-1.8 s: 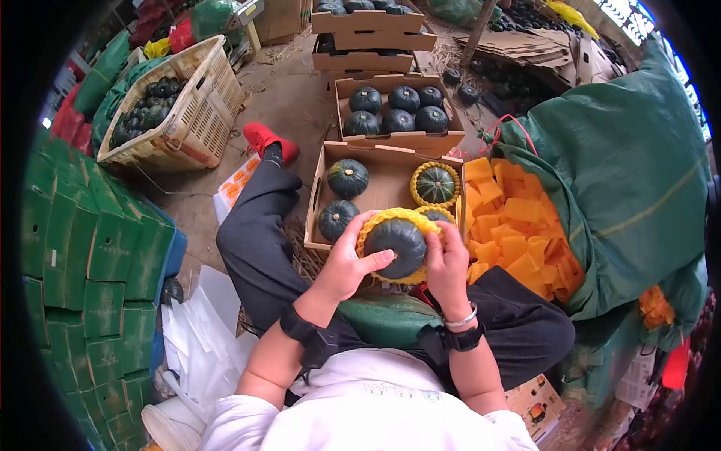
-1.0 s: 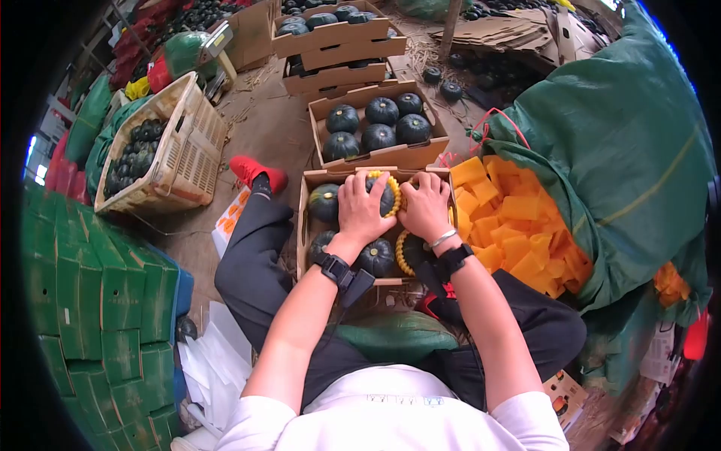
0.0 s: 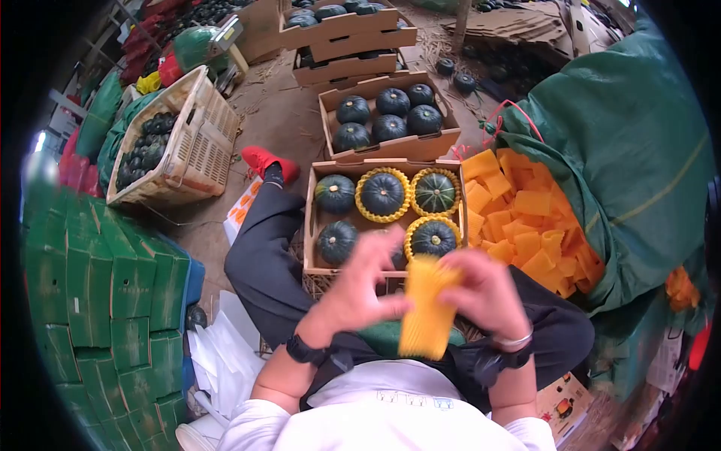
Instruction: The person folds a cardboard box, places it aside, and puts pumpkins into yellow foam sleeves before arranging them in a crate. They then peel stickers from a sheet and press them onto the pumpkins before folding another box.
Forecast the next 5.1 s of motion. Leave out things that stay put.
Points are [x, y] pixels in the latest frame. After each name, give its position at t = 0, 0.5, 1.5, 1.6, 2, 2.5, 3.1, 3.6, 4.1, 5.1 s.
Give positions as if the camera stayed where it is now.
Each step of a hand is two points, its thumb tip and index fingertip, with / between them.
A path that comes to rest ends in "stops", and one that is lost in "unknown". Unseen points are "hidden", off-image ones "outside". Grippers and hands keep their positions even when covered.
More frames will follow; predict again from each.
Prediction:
dark green pumpkin: [335, 194] [335, 194] [364, 294] [357, 286] [359, 288] [339, 188] [336, 192] stops
dark green pumpkin: [393, 250] [393, 250] [393, 250] [393, 250] [393, 250] [393, 250] [393, 250] [393, 250] [393, 250] [369, 281]
yellow foam net sleeve: [428, 307] [369, 278] [339, 265] [340, 257] [358, 288] [345, 185] [336, 193] stops
yellow foam net sleeve: hidden hidden hidden hidden hidden hidden hidden [458, 252] [412, 331] [338, 274]
left hand: [408, 299]/[405, 249] [351, 280]/[340, 264] [314, 302]/[330, 258] [315, 298]/[330, 259] [338, 294]/[327, 260] [345, 208]/[340, 171] [339, 210]/[344, 191] [403, 300]/[390, 247] [385, 341]/[392, 318] [355, 306]/[349, 262]
right hand: [449, 289]/[454, 264] [394, 288]/[393, 284] [351, 260]/[339, 262] [365, 249]/[363, 253] [380, 257]/[361, 255] [358, 206]/[355, 183] [473, 192]/[476, 188] [478, 245]/[479, 221] [420, 310]/[415, 296] [377, 277]/[369, 258]

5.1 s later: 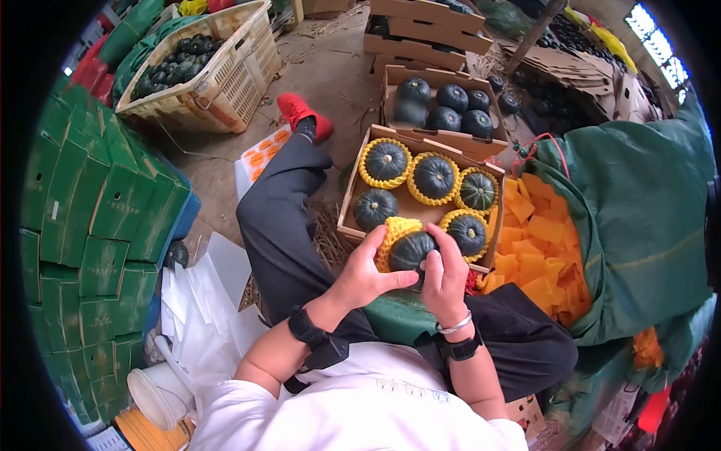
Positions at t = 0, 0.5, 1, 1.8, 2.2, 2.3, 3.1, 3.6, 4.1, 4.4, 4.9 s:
dark green pumpkin: [412, 255] [428, 309] [422, 282] [427, 222] [421, 215] [423, 216] stops
dark green pumpkin: [375, 210] [375, 210] [375, 210] [375, 210] [375, 210] [375, 210] [375, 210] [368, 205] [386, 263] [392, 269] [381, 207]
yellow foam net sleeve: [395, 239] [422, 274] [423, 282] [433, 221] [423, 213] [424, 214] [421, 221] stops
yellow foam net sleeve: hidden hidden hidden hidden hidden hidden [393, 272] [321, 189] [393, 230] [392, 266] [379, 217]
left hand: [414, 273]/[409, 229] [417, 310]/[430, 265] [420, 291]/[410, 249] [436, 244]/[443, 207] [432, 266]/[444, 237] [434, 266]/[446, 234] [382, 283]/[389, 261] [352, 226]/[333, 192] [375, 270]/[380, 227] [394, 280]/[377, 232] [385, 232]/[399, 194]
right hand: [435, 251]/[429, 231] [438, 274]/[420, 266] [464, 261]/[441, 248] [465, 230]/[472, 205] [496, 222]/[511, 208] [510, 220]/[523, 203] [419, 272]/[416, 260] [357, 232]/[361, 186] [420, 240]/[416, 239] [433, 248]/[406, 235] [400, 223]/[401, 205]

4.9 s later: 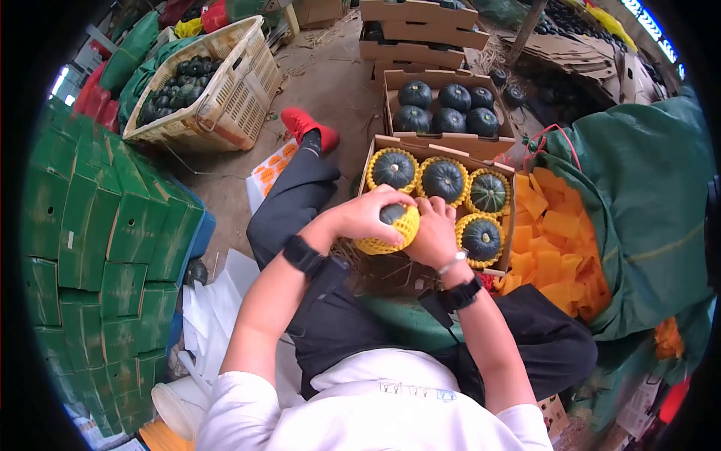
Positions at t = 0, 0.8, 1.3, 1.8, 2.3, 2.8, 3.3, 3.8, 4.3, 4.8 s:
white sheet with a few orange stickers: hidden hidden hidden hidden [249, 207] [267, 204] [252, 210] [334, 213] [356, 273] [326, 254]
orange star-shaped sticker: hidden hidden hidden hidden hidden hidden hidden [329, 229] [363, 281] [369, 245]
orange star-shaped sticker: hidden hidden hidden hidden hidden hidden hidden [337, 171] [355, 231] [333, 202]
orange star-shaped sticker: hidden hidden hidden hidden hidden hidden hidden [432, 176] [423, 216] [387, 197]
orange star-shaped sticker: hidden hidden hidden hidden hidden hidden hidden [399, 241] [419, 280] [354, 248]
left hand: [394, 244]/[406, 204] [386, 213]/[380, 183] [367, 204]/[371, 193] [454, 261]/[457, 223] [449, 252]/[454, 226] [261, 220]/[253, 222] [246, 235]/[246, 240] [303, 334]/[285, 292] [324, 320]/[325, 281] [296, 285]/[297, 263]
right hand: [409, 233]/[410, 215] [512, 229]/[515, 217] [502, 227]/[516, 209] [463, 248]/[468, 214] [464, 245]/[469, 218] [434, 252]/[437, 217] [407, 250]/[407, 228] [397, 232]/[406, 185] [410, 284]/[444, 248] [390, 240]/[388, 239]

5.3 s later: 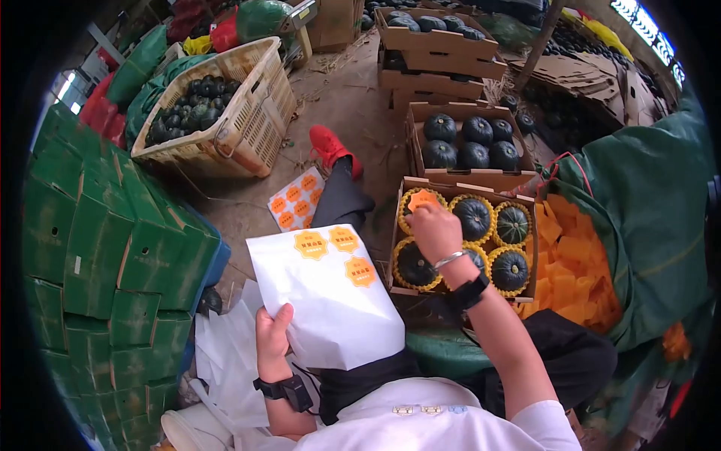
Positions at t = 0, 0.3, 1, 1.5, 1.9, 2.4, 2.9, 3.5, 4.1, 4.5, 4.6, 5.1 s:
white sheet with a few orange stickers: [324, 295] [327, 289] [374, 319] [365, 308] [364, 292] [445, 322] [444, 353] [436, 326] [465, 323] [452, 345] [453, 342] [346, 276]
orange star-shaped sticker: [311, 244] [329, 239] [425, 222] [475, 214] stops
orange star-shaped sticker: [344, 238] [357, 237] hidden hidden hidden [467, 264] [499, 238] [519, 222] stops
orange star-shaped sticker: [359, 271] [365, 273] hidden hidden hidden [450, 321] [454, 336] [437, 317] [469, 300] [463, 322] [482, 313] [508, 266]
left hand: [290, 307]/[294, 294] [297, 295]/[299, 282] [343, 336]/[365, 299] [334, 319]/[343, 281] [336, 320]/[348, 273] [391, 317]/[392, 272] [457, 318]/[450, 311] [421, 315]/[428, 323] [466, 315]/[464, 319] [453, 351]/[456, 340] [448, 345]/[454, 331] [331, 287]/[329, 269]
right hand: [416, 217]/[419, 215] [417, 223]/[409, 203] [408, 294]/[402, 283] [470, 229]/[472, 225] [466, 246]/[459, 225] [464, 313]/[497, 256] [468, 316]/[467, 306] [517, 236]/[516, 232] [472, 333]/[481, 315] [483, 334]/[480, 326] [506, 310]/[504, 305] [509, 278]/[513, 266]

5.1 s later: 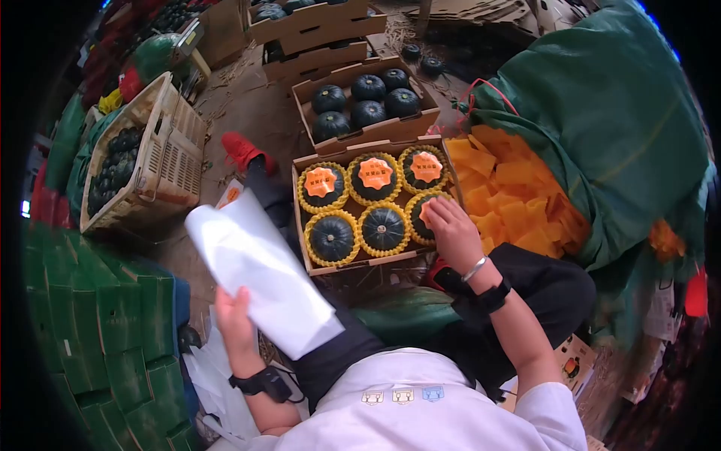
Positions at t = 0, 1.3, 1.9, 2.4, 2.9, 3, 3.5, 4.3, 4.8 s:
white sheet full of orange stickers: [231, 195] [232, 230] [215, 266] [238, 316] [268, 307] [282, 309] [287, 290] [305, 290] [289, 285]
orange star-shaped sticker: hidden hidden hidden hidden hidden [313, 332] [323, 236] [329, 239] [329, 239]
orange star-shaped sticker: hidden hidden hidden hidden hidden hidden hidden [349, 269] [378, 222]
left hand: [242, 289]/[239, 273] [224, 262]/[226, 263] [229, 317]/[232, 307] [250, 342]/[251, 330] [308, 342]/[302, 339] [309, 338]/[305, 334] [292, 318]/[288, 323] [293, 329]/[293, 335] [243, 273]/[240, 276]
right hand: [429, 225]/[429, 211] [410, 219]/[406, 215] [278, 346]/[247, 316] [297, 329]/[268, 310] [309, 353]/[297, 332] [315, 341]/[309, 328] [323, 256]/[320, 247] [358, 261]/[358, 263] [383, 243]/[371, 231]

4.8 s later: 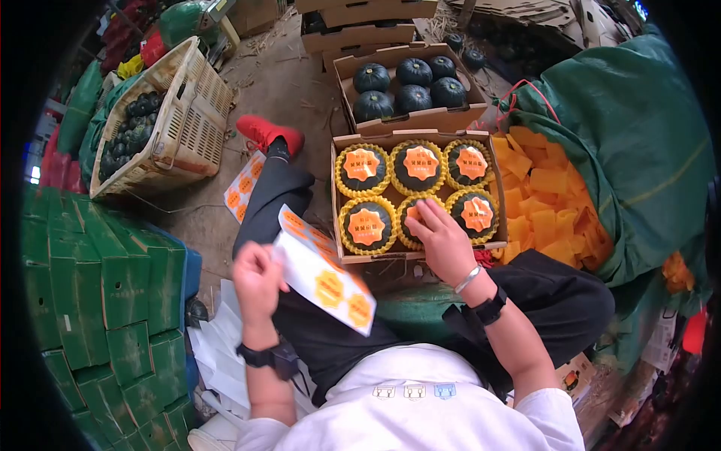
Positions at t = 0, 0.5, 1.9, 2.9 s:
white sheet full of orange stickers: [323, 274] [197, 174] hidden hidden
left hand: [271, 257]/[268, 260] [194, 239]/[187, 230] [359, 246]/[355, 225] outside/[289, 431]
right hand: [423, 237]/[413, 224] [576, 261]/[582, 239] [621, 437]/[621, 427] [413, 396]/[418, 380]

